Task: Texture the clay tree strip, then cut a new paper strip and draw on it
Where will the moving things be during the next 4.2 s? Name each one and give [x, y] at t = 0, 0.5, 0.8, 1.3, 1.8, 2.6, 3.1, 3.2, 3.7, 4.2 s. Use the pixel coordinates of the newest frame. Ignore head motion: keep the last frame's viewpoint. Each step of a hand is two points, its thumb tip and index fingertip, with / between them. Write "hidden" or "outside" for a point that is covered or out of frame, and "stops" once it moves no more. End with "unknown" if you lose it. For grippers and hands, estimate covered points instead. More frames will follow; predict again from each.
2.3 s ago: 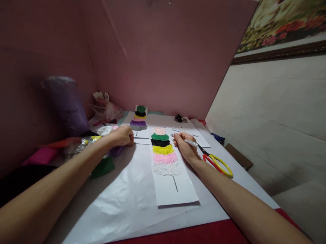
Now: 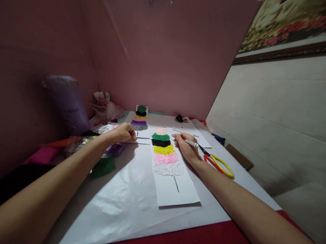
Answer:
left hand: [134, 140]/[133, 140] [129, 141]/[128, 142] [131, 143]/[129, 144] [130, 141]/[130, 141] [128, 142]/[129, 142] [128, 143]/[130, 142] [131, 140]/[130, 141] [133, 141]/[130, 141] [127, 140]/[128, 140] [127, 141]/[129, 141]

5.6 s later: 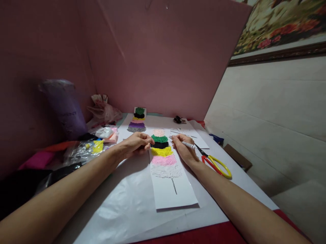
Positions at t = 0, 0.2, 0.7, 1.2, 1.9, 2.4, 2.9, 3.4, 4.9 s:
metal fork with striped handle: [184, 142] [184, 142] [184, 143] [187, 143] [182, 144] [182, 144] [182, 144] [182, 144] [196, 150]
left hand: [152, 144]/[153, 143] [150, 147]/[153, 144] [154, 138]/[147, 141] [153, 143]/[151, 140] [154, 143]/[153, 140] [157, 140]/[148, 145] [156, 139]/[150, 143] [155, 138]/[150, 143] [156, 136]/[149, 147]
right hand: [173, 135]/[173, 143] [173, 135]/[173, 143] [173, 135]/[174, 144] [175, 131]/[173, 139] [171, 135]/[169, 140] [170, 136]/[170, 141] [170, 136]/[170, 142] [170, 136]/[170, 141] [179, 136]/[177, 148]

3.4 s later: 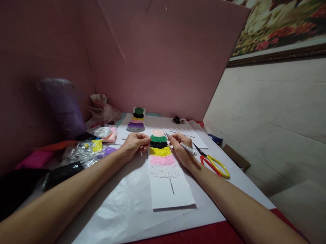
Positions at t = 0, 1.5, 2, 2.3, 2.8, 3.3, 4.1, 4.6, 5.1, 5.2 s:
metal fork with striped handle: [180, 144] [195, 150] [195, 155] [193, 158] [192, 161] [193, 160] [192, 159] [194, 156] [196, 151] [196, 151]
left hand: [154, 138]/[149, 142] [155, 135]/[147, 146] [156, 142]/[149, 151] stops
right hand: [169, 136]/[169, 141] [178, 136]/[176, 148] [177, 144]/[184, 164] [175, 147]/[187, 165] [174, 151]/[190, 165] [174, 150]/[188, 168] [173, 149]/[190, 162] [175, 145]/[191, 160] [181, 139]/[187, 158] [181, 138]/[187, 157]

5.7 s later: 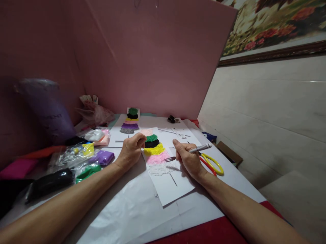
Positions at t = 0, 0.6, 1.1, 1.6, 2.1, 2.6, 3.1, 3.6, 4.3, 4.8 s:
metal fork with striped handle: [188, 152] [183, 153] [178, 153] [178, 154] [178, 154] [178, 152] [179, 150] [194, 139] [187, 142] [184, 145]
left hand: [144, 139]/[146, 143] [148, 141]/[147, 145] [148, 143]/[151, 148] [151, 145]/[154, 149] [154, 146]/[155, 150] [155, 149]/[159, 151] [153, 148]/[158, 143] [151, 145]/[155, 143] [144, 144]/[153, 142] unknown
right hand: [174, 139]/[178, 160] [169, 143]/[172, 158] [166, 148]/[167, 157] [164, 149]/[167, 158] [165, 149]/[167, 158] [166, 147]/[167, 156] [168, 144]/[170, 153] [180, 133]/[184, 141] [175, 140]/[178, 142] [174, 145]/[177, 149]

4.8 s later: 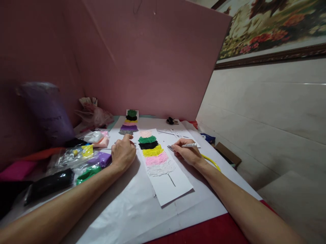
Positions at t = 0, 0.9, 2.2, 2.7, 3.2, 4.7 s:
right hand: [172, 146]/[175, 150] [168, 143]/[170, 148] [171, 147]/[171, 146] [169, 149]/[169, 148] [169, 146]/[170, 146] [168, 145]/[170, 149]

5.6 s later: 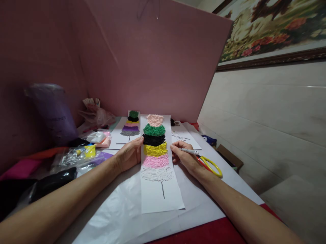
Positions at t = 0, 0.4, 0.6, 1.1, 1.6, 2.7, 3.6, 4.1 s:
right hand: [170, 145]/[172, 149] [170, 144]/[172, 148] [170, 144]/[173, 148] [169, 145]/[172, 149] [170, 144]/[172, 148] [176, 139]/[176, 142] [171, 143]/[172, 147] [172, 142]/[173, 147]

